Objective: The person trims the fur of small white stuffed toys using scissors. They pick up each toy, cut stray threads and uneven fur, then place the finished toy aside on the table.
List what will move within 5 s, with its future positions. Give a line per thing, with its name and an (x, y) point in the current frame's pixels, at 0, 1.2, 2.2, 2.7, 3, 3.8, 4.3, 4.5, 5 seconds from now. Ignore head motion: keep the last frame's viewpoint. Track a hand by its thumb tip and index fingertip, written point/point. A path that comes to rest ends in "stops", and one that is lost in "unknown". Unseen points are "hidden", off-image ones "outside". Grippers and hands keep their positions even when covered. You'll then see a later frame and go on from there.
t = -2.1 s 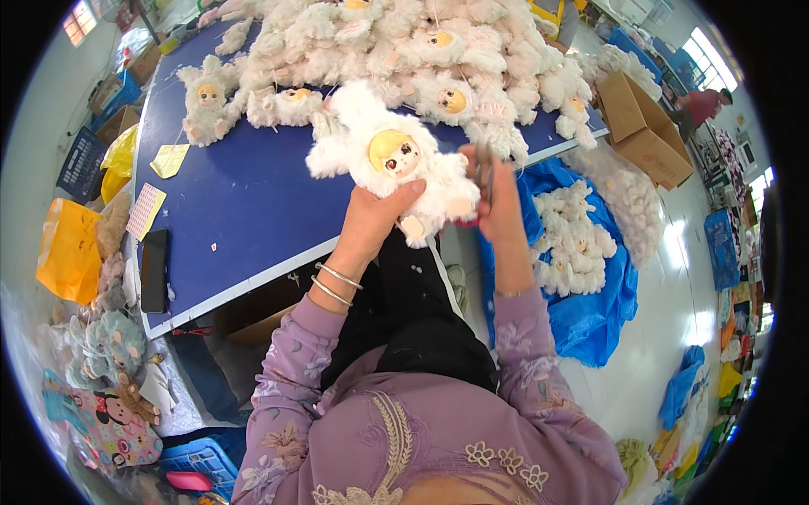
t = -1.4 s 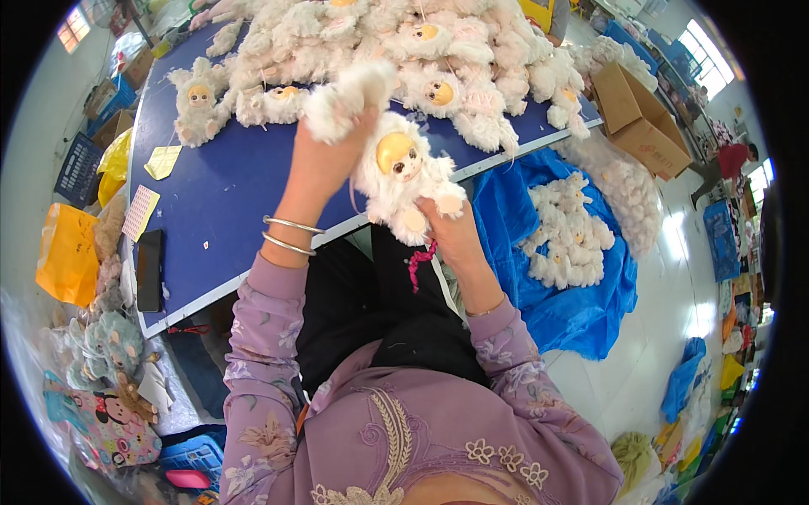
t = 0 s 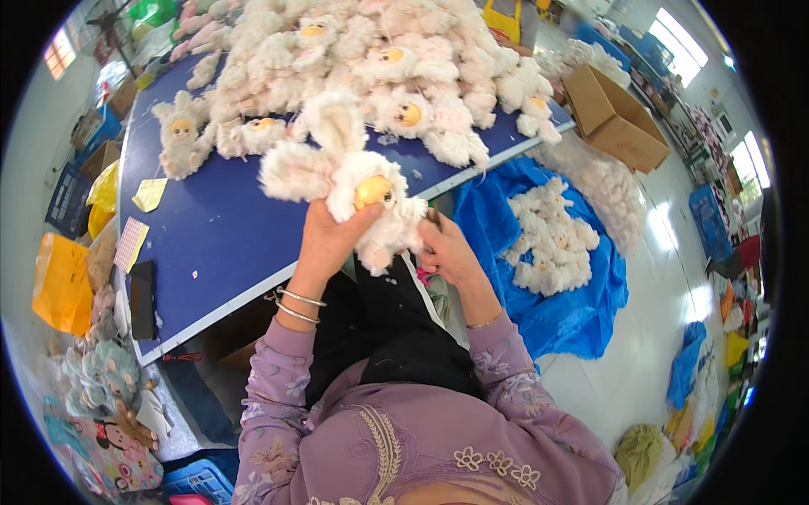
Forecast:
small scissors with pink cord: (434, 225) (406, 113) (376, 156) (382, 159) (383, 152) (389, 119) (378, 166) (477, 139) hidden
white plush bunny doll: (406, 114) (390, 119) (309, 215) (299, 217) (302, 219) (316, 237) (301, 224) (301, 219) (321, 219)
left hand: (384, 210)/(376, 192) (337, 198)/(338, 185) (354, 243)/(332, 188) (362, 228)/(336, 190) (360, 234)/(334, 195) (367, 251)/(350, 204) (363, 230)/(342, 194) (357, 229)/(338, 194) (352, 231)/(338, 197)
right hand: (414, 228)/(409, 224) (388, 137)/(405, 111) (340, 168)/(348, 171) (351, 159)/(352, 160) (358, 160)/(354, 169) (357, 134)/(372, 147) (341, 182)/(353, 164) (443, 127)/(412, 132) (371, 238)/(372, 202)

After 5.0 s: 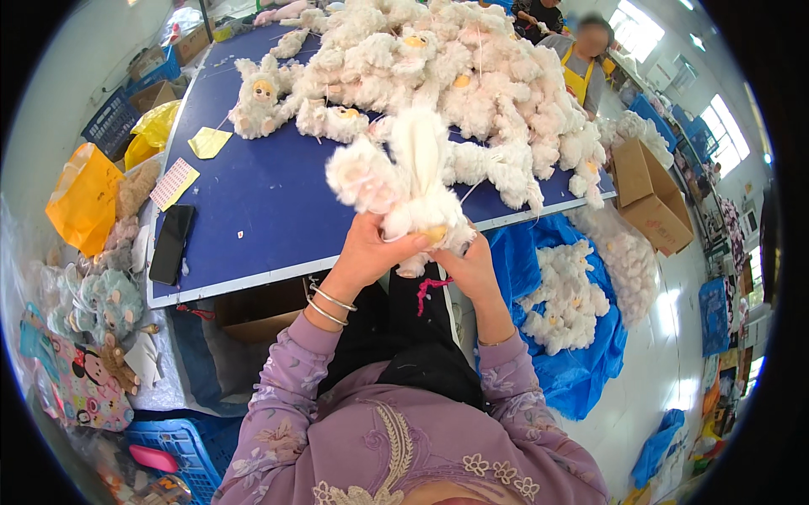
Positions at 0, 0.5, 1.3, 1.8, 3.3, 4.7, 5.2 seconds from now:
small scissors with pink cord: hidden hidden (501, 183) (487, 207) (508, 210) hidden (566, 214)
white plush bunny doll: (423, 217) (423, 219) (429, 219) (423, 225) (436, 242) (401, 185) (634, 145)
left hand: (427, 237)/(418, 203) (419, 216)/(409, 189) (439, 252)/(433, 201) (430, 256)/(426, 222) (431, 273)/(433, 234) (368, 166)/(394, 161) (377, 170)/(398, 167)
right hand: (431, 249)/(438, 217) (433, 249)/(436, 220) (460, 185)/(466, 185) (457, 199)/(455, 198) (478, 193)/(492, 196) (451, 223)/(433, 221) (557, 196)/(539, 171)

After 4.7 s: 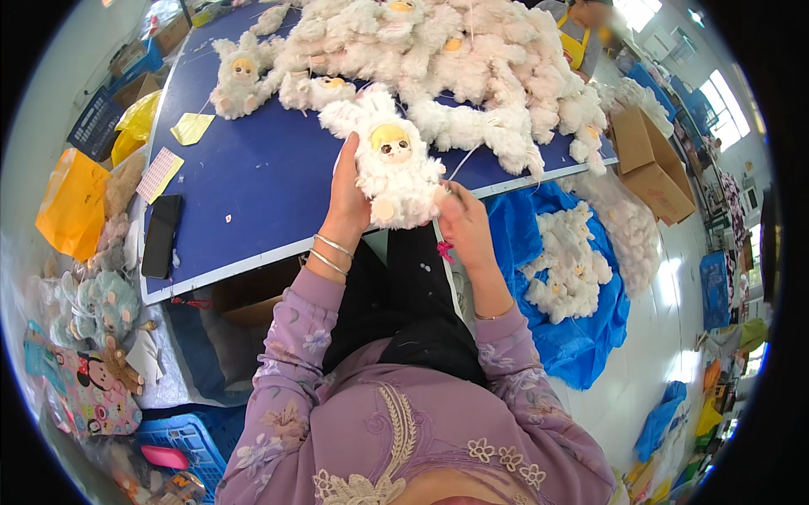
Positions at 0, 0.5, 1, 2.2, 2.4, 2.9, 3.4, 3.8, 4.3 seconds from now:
small scissors with pink cord: hidden (569, 180) (410, 115) (464, 192) (463, 180) (548, 190) (410, 225) (414, 245) (470, 196)
white plush bunny doll: (392, 154) (639, 110) hidden hidden hidden hidden hidden hidden hidden
white plush bunny doll: (451, 126) (451, 126) (469, 118) (375, 157) (401, 174) (336, 144) (366, 146) (382, 154) (413, 175)
left hand: (355, 136)/(384, 130) (365, 140)/(388, 135) (388, 170)/(402, 169) (407, 185)/(394, 157) (423, 198)/(408, 165) (365, 152)/(373, 141) (396, 165)/(396, 149) (409, 172)/(412, 159) (425, 209)/(432, 189)
right hand: (447, 191)/(428, 190) (559, 161)/(539, 134) (414, 139)/(425, 116) (438, 187)/(451, 185) (441, 175)/(452, 188) (519, 175)/(512, 177) (389, 231)/(397, 207) (391, 245)/(396, 232) (441, 196)/(448, 184)

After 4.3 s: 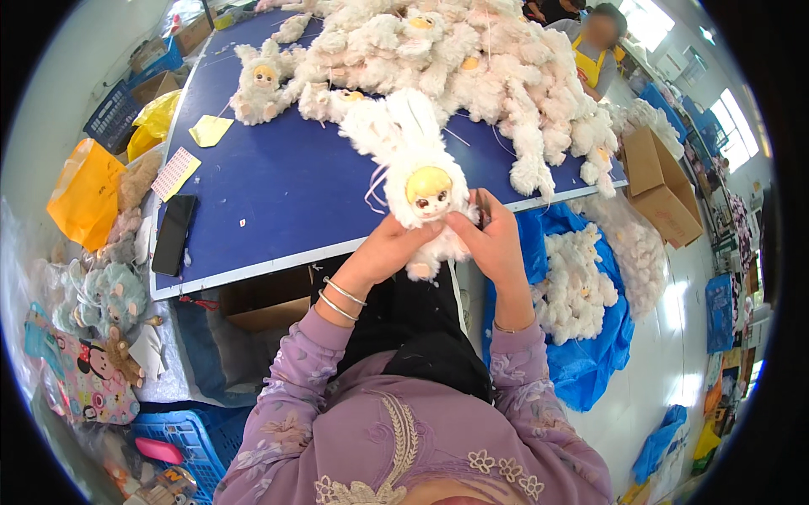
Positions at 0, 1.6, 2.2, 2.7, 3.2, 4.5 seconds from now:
small scissors with pink cord: (480, 215) (476, 180) (535, 154) (482, 179) (472, 178) (493, 213)
white plush bunny doll: (426, 192) (449, 217) (442, 219) (445, 227) (448, 232) (444, 182)
left hand: (436, 225)/(444, 206) (435, 238)/(440, 206) (424, 237)/(433, 210) (427, 245)/(438, 224) (424, 250)/(437, 230) (426, 214)/(432, 200)
right hand: (453, 213)/(459, 202) (450, 171)/(461, 163) (505, 154)/(502, 168) (477, 189)/(496, 188) (467, 185)/(480, 180) (482, 209)/(482, 201)

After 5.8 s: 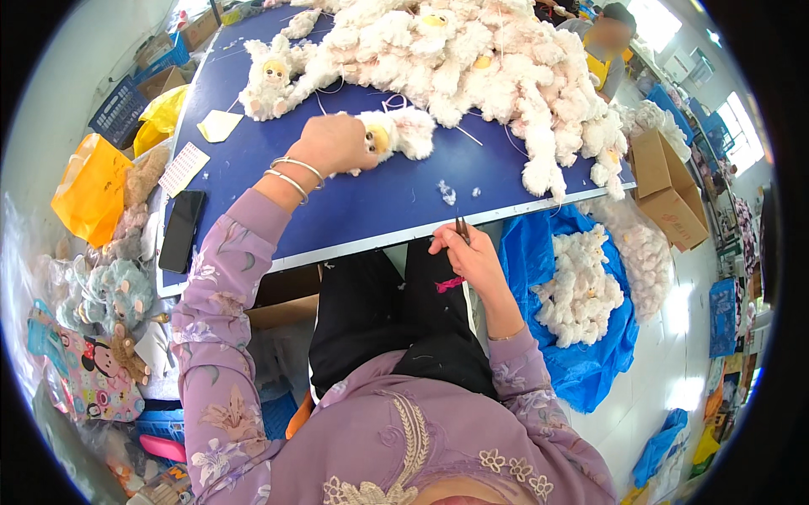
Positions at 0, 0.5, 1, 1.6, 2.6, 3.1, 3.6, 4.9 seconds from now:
white plush bunny doll: (373, 138) (413, 175) (455, 224) (446, 255) (466, 268) (460, 272) (447, 284) (504, 242)
left hand: (373, 155)/(348, 141) (414, 193)/(401, 161) (444, 199)/(443, 188) (411, 173)/(414, 185) (433, 210)/(446, 200) (434, 244)/(443, 217) (427, 253)/(428, 228) (420, 137)/(417, 112)
right hand: (447, 233)/(438, 237) (450, 228)/(441, 223) (447, 255)/(459, 211) (451, 282)/(458, 239) (472, 296)/(470, 251) (474, 300)/(470, 247) (467, 304)/(458, 256) (482, 279)/(487, 238)

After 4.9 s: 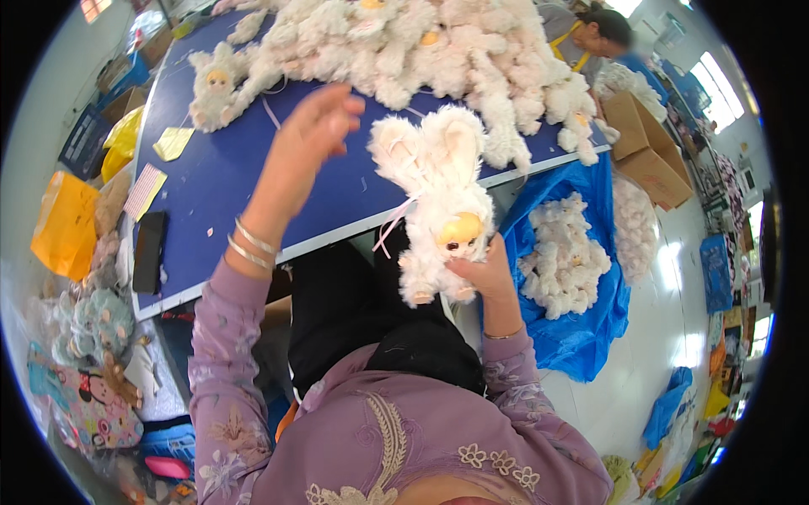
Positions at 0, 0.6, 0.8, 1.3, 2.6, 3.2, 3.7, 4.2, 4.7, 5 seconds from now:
small scissors with pink cord: hidden hidden (465, 223) (476, 233) (477, 212) (587, 173) (511, 158) (508, 220) (562, 186) (469, 177)
white plush bunny doll: (451, 225) (436, 205) (426, 199) (426, 198) (428, 178) (674, 181) hidden hidden hidden hidden
white plush bunny doll: (498, 116) (498, 116) (498, 116) (498, 116) (498, 116) (498, 116) (488, 109) (409, 192) (398, 214) (409, 224)
left hand: (352, 124)/(354, 98) (431, 243)/(423, 196) (426, 239)/(418, 197) (422, 238)/(415, 193) (406, 210)/(417, 194) (375, 198)/(388, 183) (380, 205)/(393, 198) (394, 227)/(374, 164) (403, 252)/(407, 213) (405, 265)/(418, 230)
right hand: (444, 264)/(448, 220) (427, 237)/(433, 209) (430, 232)/(433, 210) (447, 227)/(443, 216) (446, 212)/(445, 199) (579, 157)/(580, 150) (499, 161)/(504, 148) (460, 221)/(469, 207) (538, 169)/(525, 150) (447, 183)/(438, 172)

